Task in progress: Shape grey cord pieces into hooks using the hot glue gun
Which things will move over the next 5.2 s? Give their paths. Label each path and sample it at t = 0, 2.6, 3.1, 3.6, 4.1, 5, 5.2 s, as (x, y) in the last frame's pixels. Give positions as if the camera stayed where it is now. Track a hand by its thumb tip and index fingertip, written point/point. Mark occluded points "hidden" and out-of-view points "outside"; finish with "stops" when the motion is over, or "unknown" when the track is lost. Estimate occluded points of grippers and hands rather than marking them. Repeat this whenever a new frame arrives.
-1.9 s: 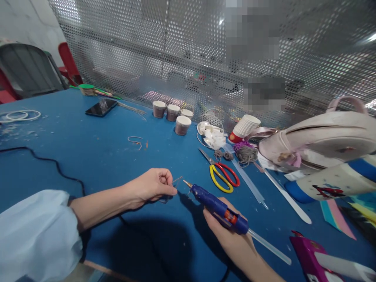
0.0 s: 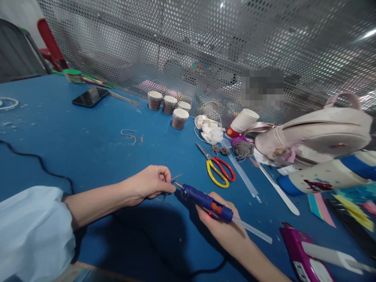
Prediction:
blue hot glue gun: (207, 203) (207, 202) (206, 186) stops
grey cord with thin wire core: (173, 179) (172, 180) (172, 176) (172, 173) (170, 169) (174, 178) (175, 177)
left hand: (179, 188)/(168, 182) (176, 193)/(168, 182) (167, 187)/(170, 179) (172, 184)/(168, 177) (174, 186)/(172, 177) (175, 184)/(169, 175) (173, 180)/(166, 175)
right hand: (198, 202)/(207, 213) (200, 203)/(204, 212) (201, 190)/(203, 197) (222, 210)/(221, 190) (178, 227)/(176, 217) (178, 185)/(178, 189) (180, 186)/(178, 190)

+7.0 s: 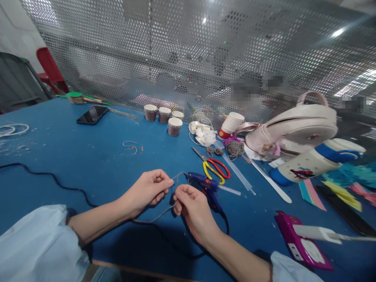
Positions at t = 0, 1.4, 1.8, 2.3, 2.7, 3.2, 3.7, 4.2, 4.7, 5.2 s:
grey cord with thin wire core: (175, 179) (175, 179) (174, 180) (174, 179) (174, 179) (174, 177) (180, 184) (180, 192) (183, 194) (174, 176)
left hand: (175, 180)/(168, 185) (175, 179)/(171, 186) (176, 182)/(167, 186) (176, 180)/(169, 185) (174, 178)/(173, 187) (175, 179)/(171, 185) (181, 187)/(178, 193) (179, 194)/(183, 201) (175, 204)/(181, 204) (175, 182)/(173, 186)
right hand: (175, 189)/(177, 194) (174, 189)/(175, 195) (174, 189)/(175, 196) (173, 189)/(174, 197) (172, 191)/(173, 197) (172, 197)/(173, 201) (180, 190)/(181, 190) (180, 192)/(182, 195) (188, 192)/(191, 196) (216, 201)/(221, 207)

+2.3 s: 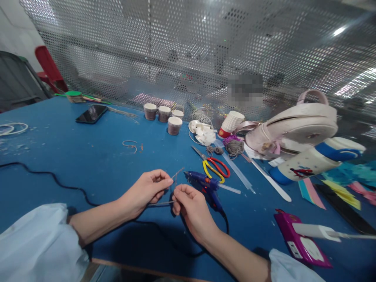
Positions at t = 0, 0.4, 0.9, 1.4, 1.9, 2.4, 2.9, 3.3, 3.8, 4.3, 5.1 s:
blue hot glue gun: (203, 181) (203, 181) (203, 181) (203, 181) (203, 181) (203, 181) (203, 181) (202, 178) (205, 186) (203, 190) (202, 194)
grey cord with thin wire core: (174, 178) (174, 178) (174, 176) (180, 183) (180, 190) (183, 193) (174, 174) (172, 172) (174, 173) stops
left hand: (176, 179)/(169, 184) (174, 177)/(173, 185) (174, 178)/(171, 184) (181, 185)/(177, 192) (179, 193)/(183, 199) (175, 202)/(181, 203) (175, 180)/(173, 185) (173, 176)/(169, 182) (175, 177)/(168, 183) stops
right hand: (173, 188)/(174, 196) (172, 190)/(173, 196) (172, 196)/(173, 200) (180, 189)/(181, 189) (180, 191)/(182, 193) (188, 190)/(191, 195) (216, 200)/(221, 205) (197, 182)/(195, 184) (196, 190)/(201, 196) (196, 195)/(205, 202) (195, 197)/(205, 205)

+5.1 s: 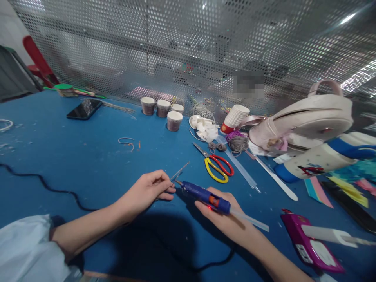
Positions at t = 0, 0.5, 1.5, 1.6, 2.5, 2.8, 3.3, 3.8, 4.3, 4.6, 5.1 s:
blue hot glue gun: (205, 197) (210, 192) (208, 199) (208, 199) (205, 201) (208, 200) (207, 202) (207, 202) (206, 204) stops
right hand: (197, 200)/(208, 208) (200, 195)/(209, 204) (200, 202)/(203, 204) (200, 201)/(203, 204) (197, 202)/(207, 212) (199, 201)/(204, 205) (199, 202)/(206, 211) (198, 203)/(208, 212) (197, 205)/(203, 211) (196, 205)/(199, 208) (195, 205)/(198, 207)

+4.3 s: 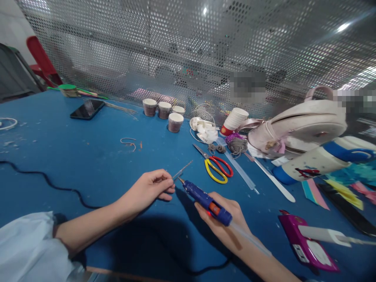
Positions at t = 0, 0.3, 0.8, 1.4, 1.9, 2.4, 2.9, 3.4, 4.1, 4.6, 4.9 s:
blue hot glue gun: (207, 202) (204, 202) (204, 203) (207, 198) (210, 195) (213, 198) (211, 199) (211, 199) (208, 201) (206, 203) (212, 198)
right hand: (198, 204)/(203, 210) (197, 204)/(200, 207) (196, 204)/(199, 207) (199, 200)/(202, 204) (199, 197)/(206, 205) (202, 197)/(210, 208) (200, 200)/(213, 212) (200, 200)/(213, 212) (199, 203)/(209, 214) (197, 206)/(210, 217) (201, 199)/(211, 210)

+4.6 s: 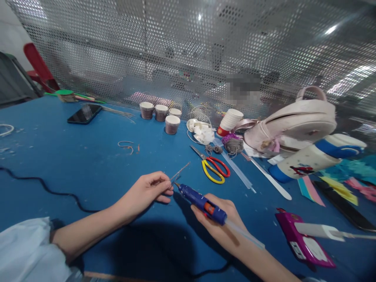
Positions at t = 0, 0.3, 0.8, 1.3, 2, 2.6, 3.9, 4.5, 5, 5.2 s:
blue hot glue gun: (203, 204) (208, 198) (208, 197) (208, 198) (209, 182) stops
grey cord with thin wire core: (175, 176) (176, 176) (175, 176) (175, 174) (171, 170) (174, 174) (174, 170) stops
left hand: (174, 182)/(171, 187) (175, 183)/(172, 188) (174, 182)/(171, 187) (173, 180)/(170, 185) (171, 176)/(167, 180) (173, 182)/(173, 185) (172, 178)/(167, 185) stops
right hand: (194, 206)/(206, 217) (198, 199)/(207, 210) (198, 199)/(211, 211) (200, 199)/(209, 211) (210, 196)/(210, 184) (173, 189)/(175, 186) (175, 188)/(175, 189) (174, 189)/(175, 193) stops

